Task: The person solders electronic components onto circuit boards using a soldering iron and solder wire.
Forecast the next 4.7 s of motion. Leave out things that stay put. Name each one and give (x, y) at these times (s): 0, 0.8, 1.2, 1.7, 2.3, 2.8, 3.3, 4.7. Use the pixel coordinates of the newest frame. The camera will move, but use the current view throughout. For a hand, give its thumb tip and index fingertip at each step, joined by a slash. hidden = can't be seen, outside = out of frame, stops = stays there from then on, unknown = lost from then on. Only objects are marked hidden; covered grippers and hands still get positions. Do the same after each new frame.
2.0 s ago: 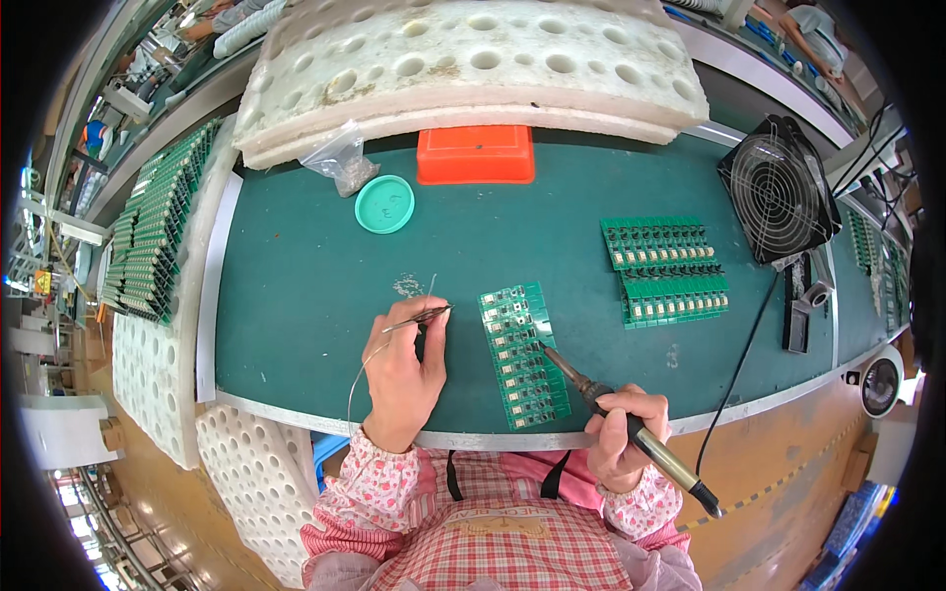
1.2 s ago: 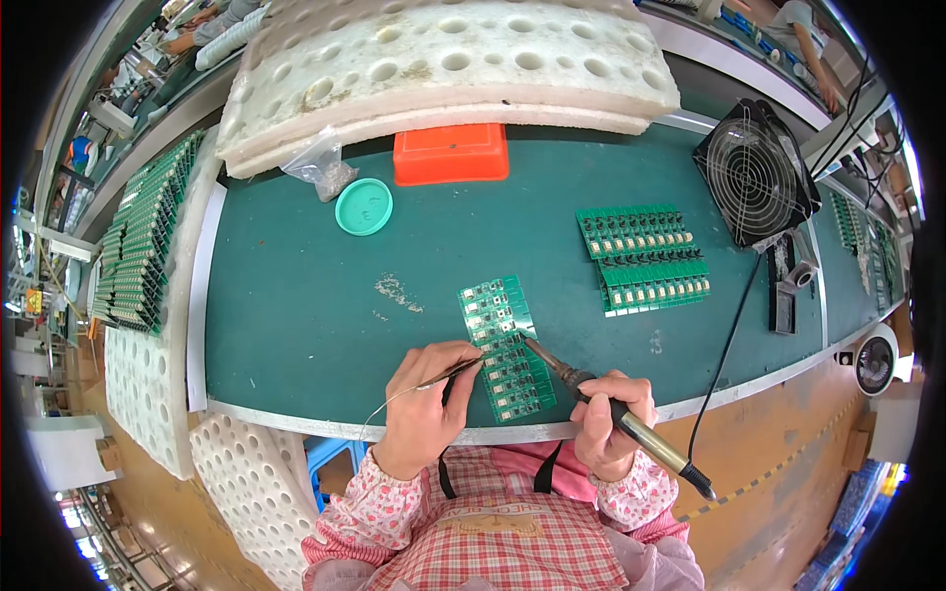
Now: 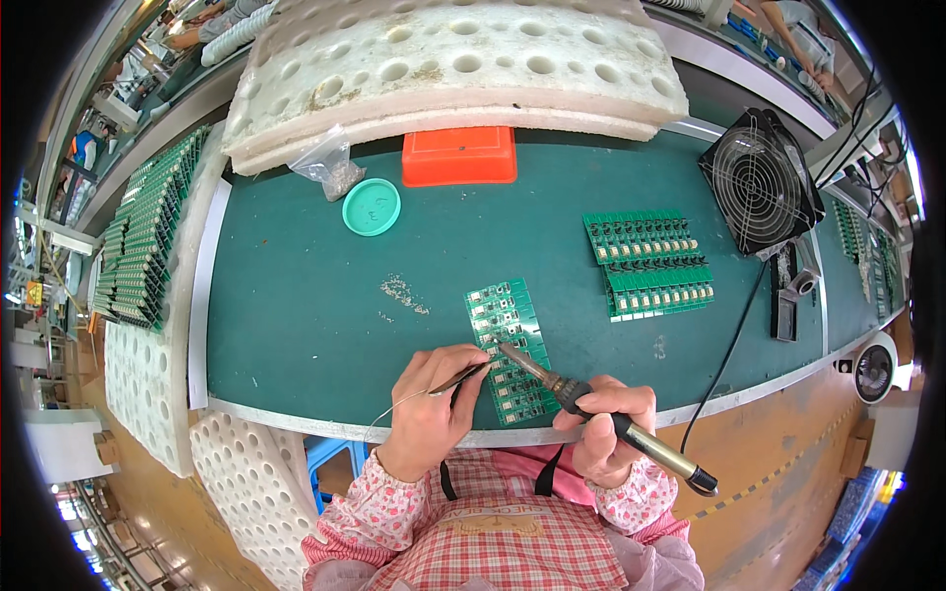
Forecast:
soldering iron: (603, 414) (587, 414) (577, 424) (576, 399) (566, 370) (566, 372) hidden hidden
metal tweezers: (460, 377) (463, 378) (464, 379) (462, 378) (392, 326) (397, 327) (392, 329) (452, 376)
solder wire: (405, 399) (408, 399) (410, 398) (407, 397) (349, 358) (352, 358) (349, 359) (403, 397)
left hand: (478, 369)/(481, 359) (477, 370)/(483, 358) (478, 370)/(485, 357) (476, 371)/(480, 358) (413, 326)/(408, 316) (414, 325)/(411, 315) (412, 326)/(409, 316) (472, 369)/(474, 358)
right hand: (585, 416)/(583, 398) (559, 399)/(563, 391) (541, 409)/(553, 402) (555, 404)/(566, 390) (532, 394)/(549, 352) (532, 394)/(551, 356) unknown

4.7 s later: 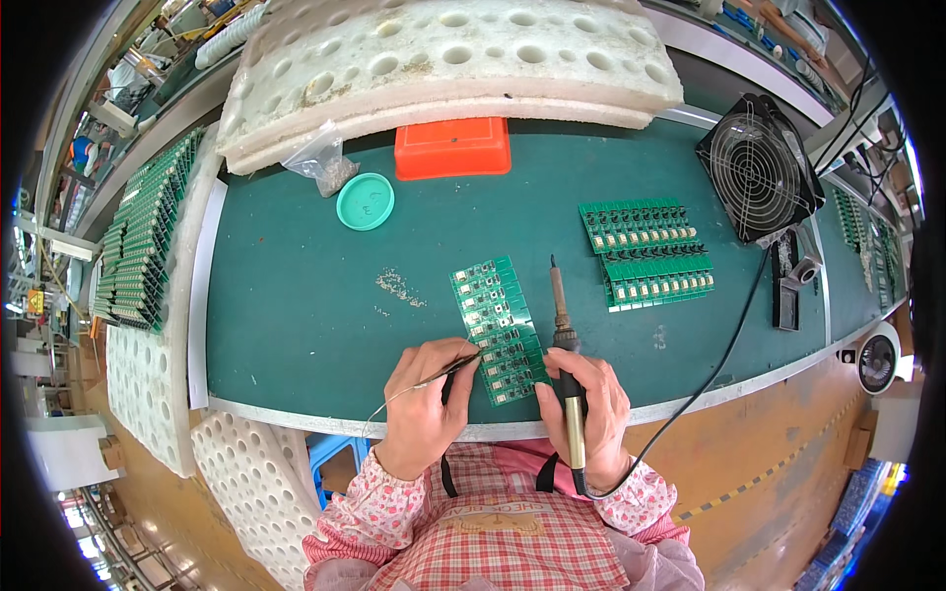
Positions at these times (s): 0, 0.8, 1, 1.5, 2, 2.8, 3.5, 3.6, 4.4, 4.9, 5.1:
soldering iron: hidden (599, 408) (593, 412) (587, 410) (596, 406) (577, 416) (588, 401) (589, 399) (595, 401) stops
metal tweezers: (449, 369) (451, 370) (452, 371) (453, 372) (455, 373) (450, 373) (445, 373) (408, 362) (388, 326) stops
solder wire: (401, 392) (401, 393) (402, 392) (402, 394) (404, 394) (399, 395) (395, 395) (368, 387) (348, 358) stops

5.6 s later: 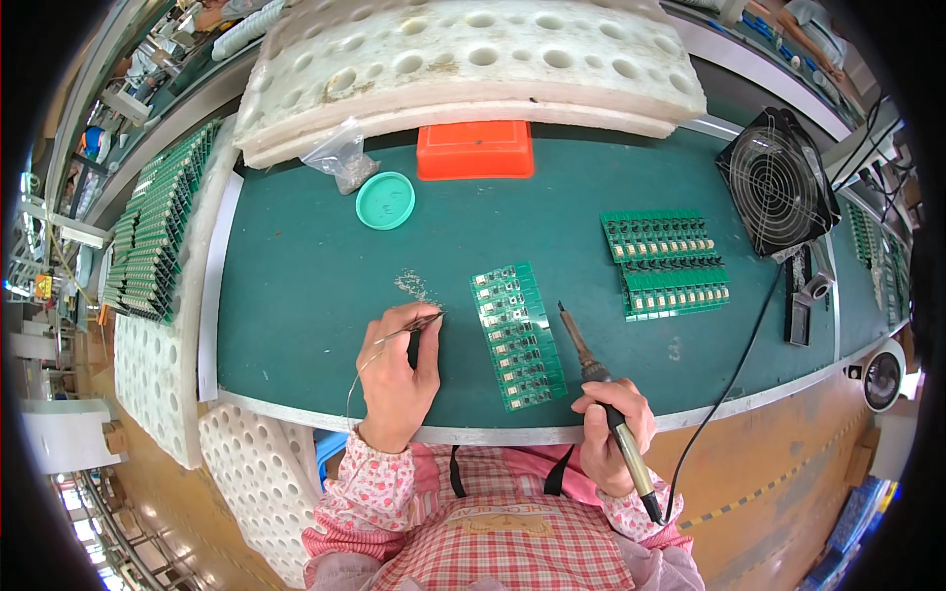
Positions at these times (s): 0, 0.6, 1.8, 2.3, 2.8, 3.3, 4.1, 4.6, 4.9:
soldering iron: (610, 409) (609, 410) (607, 435) (600, 439) (602, 430) (590, 441) (591, 406) (574, 378) (574, 378)
metal tweezers: (412, 327) (465, 384) (473, 388) (473, 388) (473, 389) (474, 391) (471, 388) (403, 314) (405, 314)
solder wire: (368, 356) (415, 403) (424, 407) (425, 408) (424, 409) (425, 407) (421, 407) (360, 350) (362, 350)
left hand: (429, 322)/(429, 313) (485, 379)/(487, 371) (491, 379)/(494, 365) (491, 380)/(494, 366) (491, 381)/(495, 366) (489, 380)/(497, 367) (485, 380)/(489, 370) (428, 316)/(421, 310) (431, 315)/(424, 306)
right hand: (582, 402)/(592, 386) (578, 398)/(590, 384) (591, 442)/(588, 424) (578, 449)/(580, 431) (575, 421)/(579, 414) (556, 426)/(560, 420) (561, 403)/(576, 382) (540, 389)/(559, 347) unknown

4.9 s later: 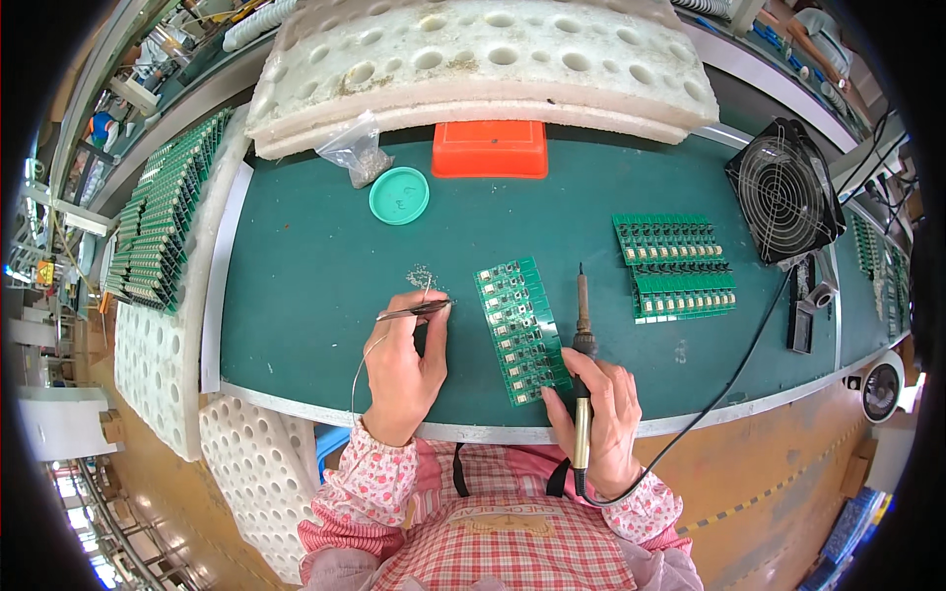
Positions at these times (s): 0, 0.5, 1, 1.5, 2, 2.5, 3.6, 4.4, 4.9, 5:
soldering iron: (583, 379) (583, 379) (586, 382) (594, 399) (594, 399) (597, 407) (614, 442) (597, 444) (617, 443) (595, 417)
metal tweezers: (415, 310) (418, 315) (421, 318) (469, 395) (476, 397) (476, 398) (479, 399) stops
solder wire: (371, 346) (372, 346) (374, 349) (423, 410) (430, 415) stops
left hand: (441, 312)/(435, 303) (440, 315)/(437, 305) (437, 313)/(437, 304) (490, 386)/(494, 378) (494, 388)/(499, 380) stops

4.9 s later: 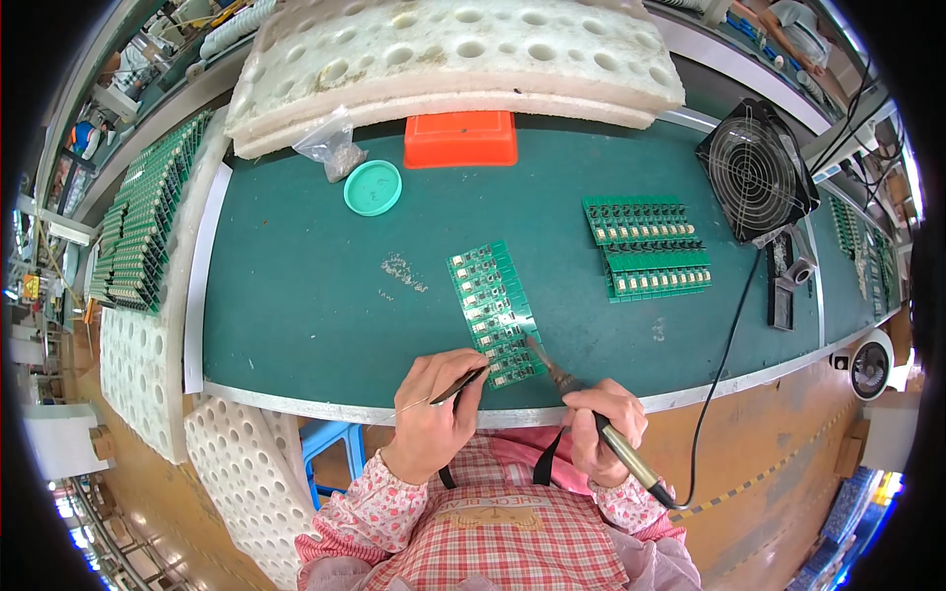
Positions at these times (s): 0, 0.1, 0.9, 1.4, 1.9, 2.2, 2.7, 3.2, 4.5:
soldering iron: (599, 421) (575, 397) (540, 367) (574, 359) (599, 363) (599, 364) (600, 366) (598, 389) (598, 399)
metal tweezers: (461, 384) (463, 384) (471, 398) (459, 386) (384, 283) (386, 286) (386, 289) (434, 371) (456, 379)
solder wire: (414, 403) (415, 404) (429, 395) (407, 386) (341, 307) (342, 308) (342, 311) (393, 380) (412, 386)
left hand: (476, 372)/(481, 360) (476, 374)/(480, 362) (473, 407)/(490, 382) (464, 381)/(469, 374) (405, 287)/(402, 283) (408, 289)/(403, 290) (407, 289)/(403, 289) (456, 362)/(462, 353) (472, 368)/(479, 354)
right hand: (566, 408)/(572, 401) (549, 397)/(560, 381) (511, 394)/(513, 377) (537, 375)/(547, 365) (573, 381)/(574, 353) (575, 385)/(575, 355) (575, 389)/(576, 357) (569, 388)/(578, 367) (572, 394)/(583, 378)

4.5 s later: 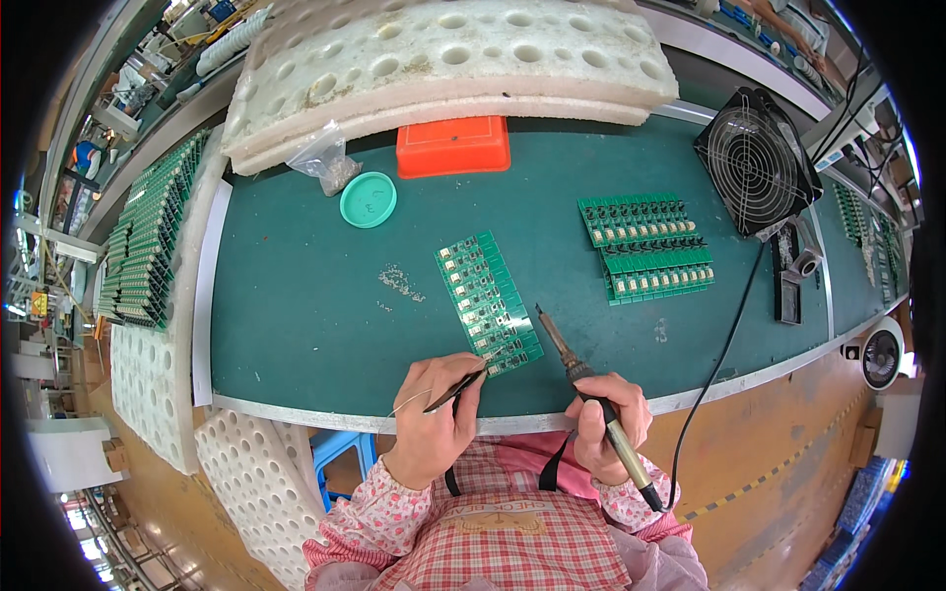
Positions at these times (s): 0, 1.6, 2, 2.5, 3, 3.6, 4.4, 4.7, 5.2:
soldering iron: (600, 405) (592, 414) (585, 418) (575, 425) (552, 356) (562, 357) (563, 362) (571, 383) (577, 399)
metal tweezers: (457, 389) (461, 389) (462, 389) (463, 390) (451, 390) (393, 311) (393, 314) (410, 360) (449, 395)
solder wire: (414, 396) (415, 397) (417, 396) (416, 397) (407, 398) (350, 337) (352, 338) (370, 371) (408, 401)
left hand: (473, 376)/(479, 363) (476, 377)/(480, 363) (476, 377)/(480, 363) (477, 379)/(482, 363) (469, 380)/(471, 366) (413, 311)/(408, 300) (416, 315)/(410, 305) (433, 355)/(438, 346) (471, 386)/(477, 374)
right hand: (573, 401)/(585, 384) (560, 406)/(564, 400) (555, 410)/(560, 404) (545, 414)/(549, 409) (530, 377)/(537, 334) (534, 373)/(547, 329) (536, 377)/(547, 335) (544, 382)/(553, 358) (547, 386)/(559, 372)

